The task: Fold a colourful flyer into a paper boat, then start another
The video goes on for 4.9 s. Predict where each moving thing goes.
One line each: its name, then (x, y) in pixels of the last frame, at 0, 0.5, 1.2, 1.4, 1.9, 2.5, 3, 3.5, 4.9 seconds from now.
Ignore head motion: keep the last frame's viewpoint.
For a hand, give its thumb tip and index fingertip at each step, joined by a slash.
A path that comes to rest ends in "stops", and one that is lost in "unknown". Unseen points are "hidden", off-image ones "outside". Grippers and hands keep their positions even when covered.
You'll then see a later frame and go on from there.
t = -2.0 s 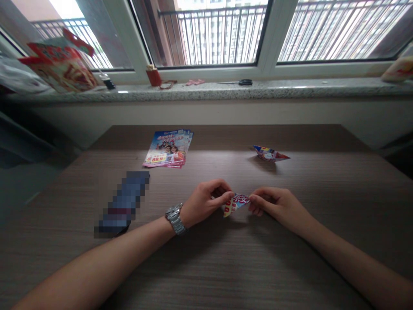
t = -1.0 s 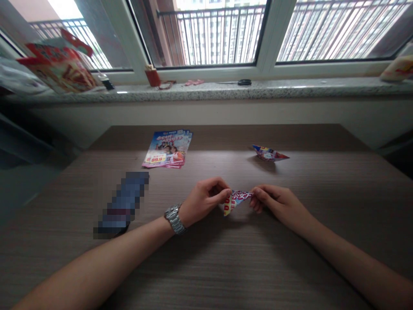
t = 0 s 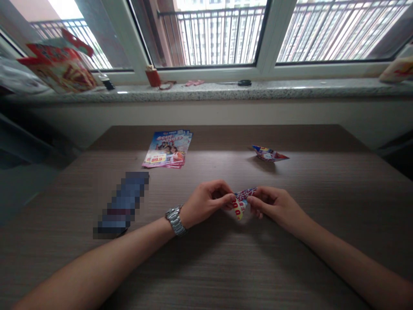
colourful folded flyer: (241, 201) (241, 201) (241, 197) (240, 195) (241, 194) (241, 197) (239, 215) (238, 212) (239, 201)
left hand: (238, 198)/(234, 199) (238, 199)/(233, 200) (237, 196)/(232, 198) (237, 198)/(230, 200) (238, 202)/(232, 205) (238, 206)/(235, 206) (241, 209)/(238, 209) (239, 204)/(237, 206) (236, 197)/(236, 196)
right hand: (247, 199)/(252, 207) (244, 201)/(247, 208) (244, 203)/(239, 205) (245, 202)/(241, 205) (247, 197)/(244, 201) (249, 200)/(246, 203) (245, 212)/(242, 214) (244, 208)/(241, 212) (251, 201)/(247, 205)

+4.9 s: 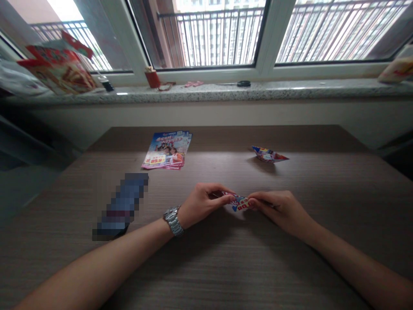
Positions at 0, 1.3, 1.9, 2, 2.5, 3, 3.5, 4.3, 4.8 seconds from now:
colourful folded flyer: (239, 202) (242, 198) (241, 194) (242, 194) (238, 193) (237, 194) (233, 189) stops
left hand: (236, 199)/(236, 197) (233, 203)/(243, 194) (238, 219)/(248, 201) (238, 219)/(247, 202) (237, 216)/(241, 196) (232, 210)/(240, 197) (232, 206)/(235, 189) (230, 202)/(233, 194) (229, 200)/(232, 194)
right hand: (251, 203)/(247, 206) (249, 198)/(245, 198) (250, 195)/(244, 192) (251, 195)/(243, 190) (249, 199)/(238, 192) (248, 197)/(236, 186) stops

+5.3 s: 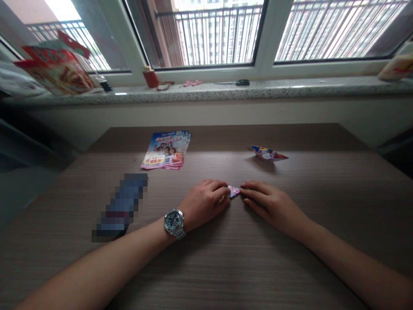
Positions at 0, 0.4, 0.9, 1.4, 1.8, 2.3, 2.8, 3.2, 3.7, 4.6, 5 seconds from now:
colourful folded flyer: (233, 191) (234, 190) (232, 188) (233, 187) (234, 189) (237, 189) (239, 193) (239, 194) (239, 194) (238, 199) (237, 203)
left hand: (228, 199)/(230, 193) (228, 198)/(231, 192) (227, 195)/(230, 191) (226, 193)/(231, 189) (222, 195)/(231, 192) (229, 198)/(236, 193) (228, 200)/(236, 195) (233, 203)/(234, 199) (235, 205)/(232, 202) (236, 203)/(241, 194) (236, 203)/(240, 200)
right hand: (248, 200)/(238, 191) (247, 206)/(235, 197) (247, 208)/(232, 197) (246, 208)/(234, 196) (245, 208)/(232, 198) (245, 206)/(236, 196) (249, 201)/(242, 197) (248, 204)/(243, 200) (247, 205)/(245, 202) (244, 205)/(246, 195) (242, 208)/(241, 199)

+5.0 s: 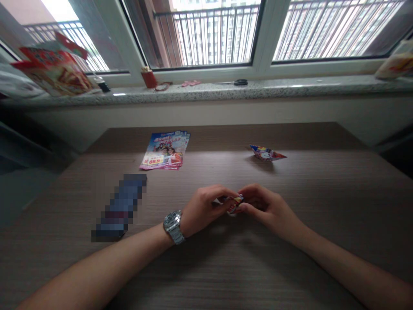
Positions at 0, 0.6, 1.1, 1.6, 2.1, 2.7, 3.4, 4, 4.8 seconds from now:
colourful folded flyer: (236, 202) (237, 197) (237, 199) (237, 201) (237, 204) (235, 211) (234, 210) (234, 211) (237, 205)
left hand: (235, 203)/(238, 200) (234, 200)/(233, 198) (233, 199)/(235, 196) (234, 201)/(234, 201) (235, 201)/(233, 204) (234, 206)/(233, 208) (233, 204)/(233, 206) (232, 203)/(232, 206) (234, 202)/(234, 201)
right hand: (240, 207)/(240, 199) (244, 198)/(246, 196) (244, 200)/(244, 198) (244, 199)/(242, 202) (244, 202)/(243, 206) (241, 209)/(237, 212) (243, 207)/(239, 209) (242, 207)/(238, 210) (245, 203)/(240, 205)

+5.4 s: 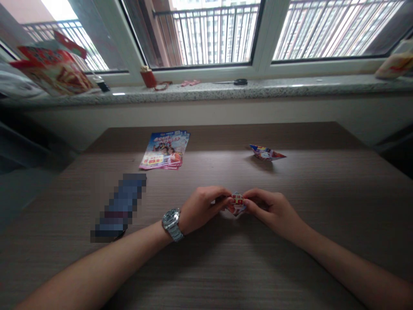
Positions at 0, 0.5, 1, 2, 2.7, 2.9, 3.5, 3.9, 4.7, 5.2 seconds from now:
colourful folded flyer: (236, 205) (237, 204) (237, 201) (239, 194) (238, 199) (236, 199) (236, 207) (234, 213) (235, 204) (238, 201)
left hand: (232, 201)/(232, 202) (234, 202)/(235, 202) (232, 197)/(234, 197) (227, 201)/(241, 199) (230, 198)/(232, 201) (230, 198)/(232, 199) (234, 202)/(233, 203) (235, 202)/(233, 206) (231, 196)/(230, 199) (228, 194)/(232, 190)
right hand: (244, 203)/(239, 205) (243, 201)/(240, 204) (242, 204)/(241, 204) (243, 199)/(237, 195) (245, 200)/(236, 199) (243, 203)/(238, 204) (243, 204)/(242, 214) (241, 207)/(241, 219) (239, 206)/(236, 203) (243, 202)/(236, 188)

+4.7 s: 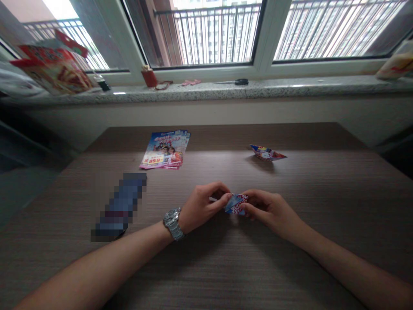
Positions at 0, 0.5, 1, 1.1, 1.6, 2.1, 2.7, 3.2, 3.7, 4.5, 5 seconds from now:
left hand: (232, 197)/(231, 199) (228, 195)/(233, 190) (231, 204)/(239, 200) (231, 204)/(237, 201) (232, 202)/(235, 203) (236, 207)/(235, 205) (235, 205)/(234, 206) (234, 201)/(233, 203) (226, 191)/(228, 190) (228, 199)/(232, 198) (230, 202)/(235, 199)
right hand: (240, 207)/(237, 203) (244, 202)/(236, 189) (246, 199)/(239, 188) (245, 200)/(239, 192) (249, 194)/(243, 200) (244, 205)/(242, 205) (242, 206)/(242, 211) (245, 201)/(246, 206) (251, 195)/(249, 194) (251, 200)/(245, 190) (249, 206)/(244, 202)

